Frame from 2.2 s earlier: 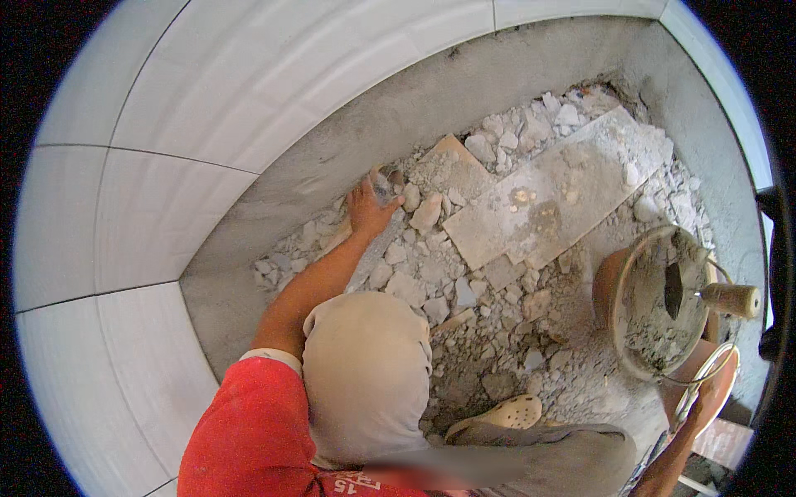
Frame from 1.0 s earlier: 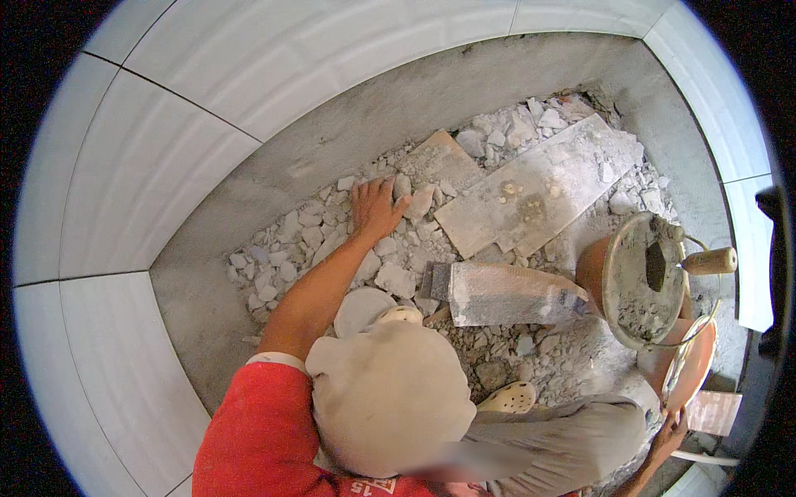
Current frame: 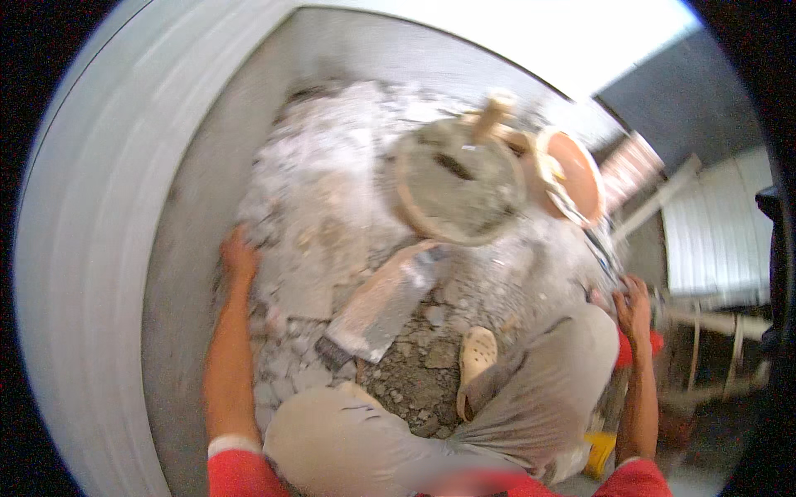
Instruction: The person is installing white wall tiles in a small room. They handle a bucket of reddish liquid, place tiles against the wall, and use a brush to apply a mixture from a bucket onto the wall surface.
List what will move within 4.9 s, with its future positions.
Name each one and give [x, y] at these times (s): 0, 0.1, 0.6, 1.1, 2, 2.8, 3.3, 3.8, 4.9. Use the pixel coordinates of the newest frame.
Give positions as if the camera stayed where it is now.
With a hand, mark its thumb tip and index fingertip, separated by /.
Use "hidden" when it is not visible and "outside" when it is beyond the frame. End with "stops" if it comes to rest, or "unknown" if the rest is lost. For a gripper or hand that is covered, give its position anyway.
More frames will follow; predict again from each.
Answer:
white embossed wall tile with terracotta back: [628, 171] [628, 171] [628, 171] [628, 171] [618, 172] [626, 202] [579, 183] [450, 148] [256, 405]
small grey rubble chunk: [252, 236] [251, 238] [373, 255] [448, 267] [448, 267] [448, 267] hidden hidden hidden
left hand: [253, 248]/[244, 224] [251, 245]/[243, 226] [367, 263]/[362, 242] [391, 314]/[383, 324] [237, 484]/[217, 459] [239, 434]/[227, 418] [291, 361]/[281, 343] [286, 358]/[288, 276] [235, 440]/[215, 429]
right hand: [618, 292]/[623, 277] [624, 312]/[631, 297] [587, 338]/[584, 330] [573, 348]/[578, 344] [628, 144]/[635, 128] [658, 204]/[655, 193] unknown

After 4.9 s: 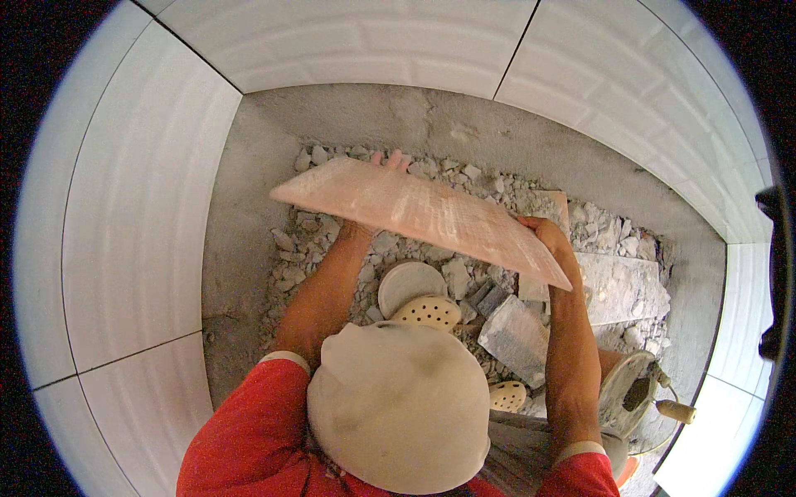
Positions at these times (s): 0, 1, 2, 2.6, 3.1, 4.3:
white embossed wall tile with terracotta back: [423, 214] [384, 132] [377, 123] [376, 123] [374, 124] [380, 123]
left hand: [374, 180]/[390, 159] [314, 143]/[339, 148] [304, 133]/[330, 147] [305, 133]/[331, 147] unknown
right hand: [520, 222]/[508, 223] [489, 142]/[471, 145] [480, 138]/[462, 139] [479, 140]/[468, 139] [480, 137]/[467, 137] [483, 140]/[471, 142]

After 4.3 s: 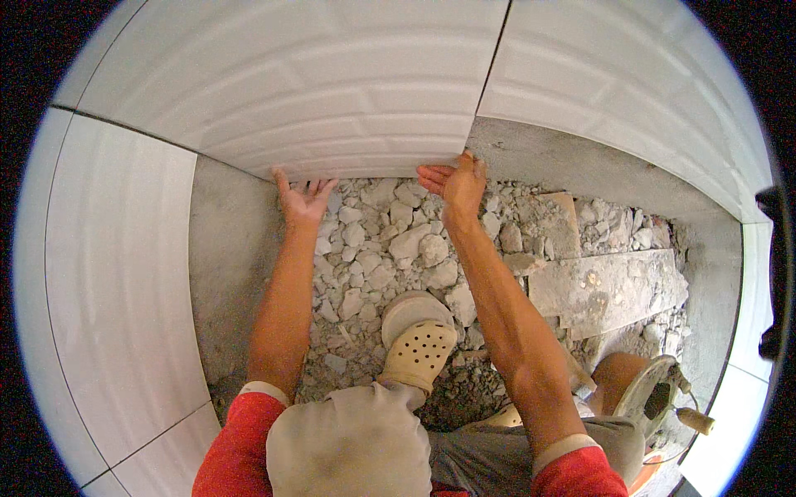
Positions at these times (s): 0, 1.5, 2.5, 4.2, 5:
white embossed wall tile with terracotta back: [354, 147] [351, 152] [354, 148] [342, 174] [694, 463]
left hand: [272, 170]/[306, 174] [275, 168]/[309, 180] [273, 170]/[307, 177] [274, 189]/[302, 186] [532, 244]/[558, 246]
right hand: [469, 151]/[456, 154] [469, 149]/[456, 151] [468, 149]/[456, 156] [469, 190]/[455, 190] [680, 442]/[679, 423]

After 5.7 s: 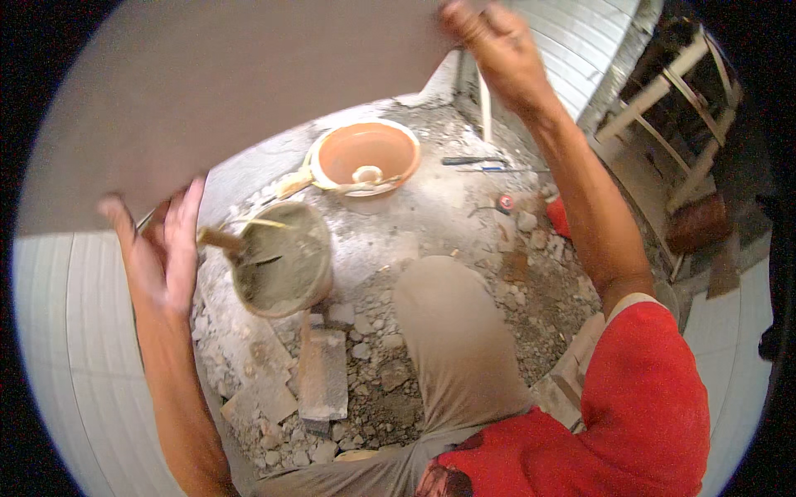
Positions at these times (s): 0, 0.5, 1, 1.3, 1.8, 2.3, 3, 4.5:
white embossed wall tile with terracotta back: [224, 87] [555, 75] [546, 106] [540, 110] [534, 115] [540, 119] [513, 107] [513, 107]
small white and yellow plastic cup: [367, 176] [367, 176] [367, 176] [367, 176] [367, 176] [367, 176] [369, 176] outside
left hand: [114, 202]/[172, 173] [362, 259]/[356, 252] [289, 323]/[287, 327] [270, 325]/[268, 334] [266, 332]/[262, 346] [265, 332]/[264, 348] [374, 372]/[352, 361] outside
right hand: [442, 6]/[426, 7] [605, 37]/[612, 39] [554, 81]/[565, 85] [548, 84]/[559, 87] [562, 85]/[562, 80] [573, 89]/[569, 80] [395, 177]/[375, 178] outside

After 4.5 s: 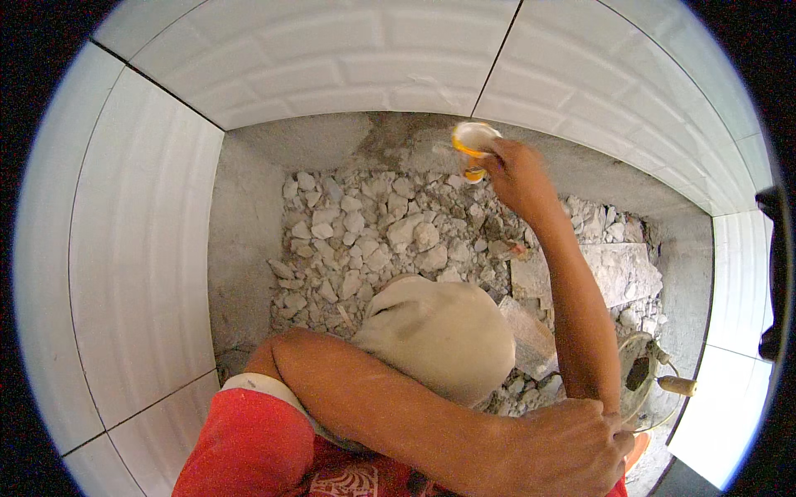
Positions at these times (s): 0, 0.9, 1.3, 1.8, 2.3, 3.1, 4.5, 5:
small white and yellow plastic cup: [474, 149] [465, 160] [672, 368] [625, 471] [620, 448] [596, 366] [586, 204] [588, 224]
left hand: [596, 474]/[594, 456] [640, 463]/[612, 464] [595, 469]/[617, 458] outside/[563, 477] [538, 484]/[550, 466] outside/[637, 473] [553, 458]/[589, 412] [566, 445]/[594, 405]
right hand: [489, 163]/[489, 155] [478, 177]/[482, 168] [677, 387]/[676, 381] [620, 478]/[623, 479] [624, 453]/[624, 453] [604, 384]/[610, 375] [592, 215]/[594, 211] [594, 221]/[595, 232]

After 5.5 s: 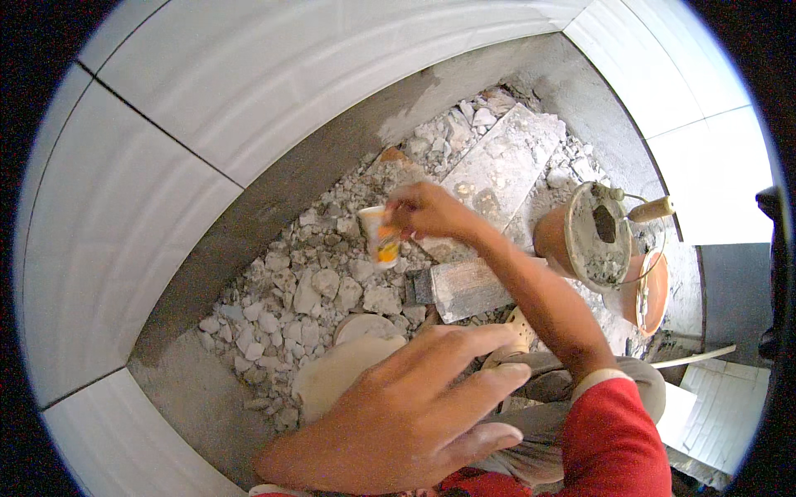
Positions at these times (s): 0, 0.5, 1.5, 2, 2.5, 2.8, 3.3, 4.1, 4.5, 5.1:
small white and yellow plastic cup: [381, 235] [462, 230] [630, 274] [665, 287] [579, 224] [492, 86] [406, 178] [510, 145] [702, 268] [635, 305]
left hand: [513, 440]/[526, 373] [432, 234]/[426, 213] [381, 113]/[395, 76] [416, 160]/[418, 127] [494, 345]/[485, 261] [453, 359]/[446, 289] [446, 344]/[437, 287] [427, 334]/[426, 283] [447, 331]/[455, 290] [451, 341]/[461, 295]
right hand: [394, 208]/[392, 213] [466, 222]/[473, 211] [642, 293]/[643, 295] [675, 296]/[672, 296] [602, 238]/[601, 235] [496, 84]/[499, 89] [418, 180]/[417, 174] [527, 156]/[525, 151] [705, 279]/[703, 278] [642, 294]/[641, 295]

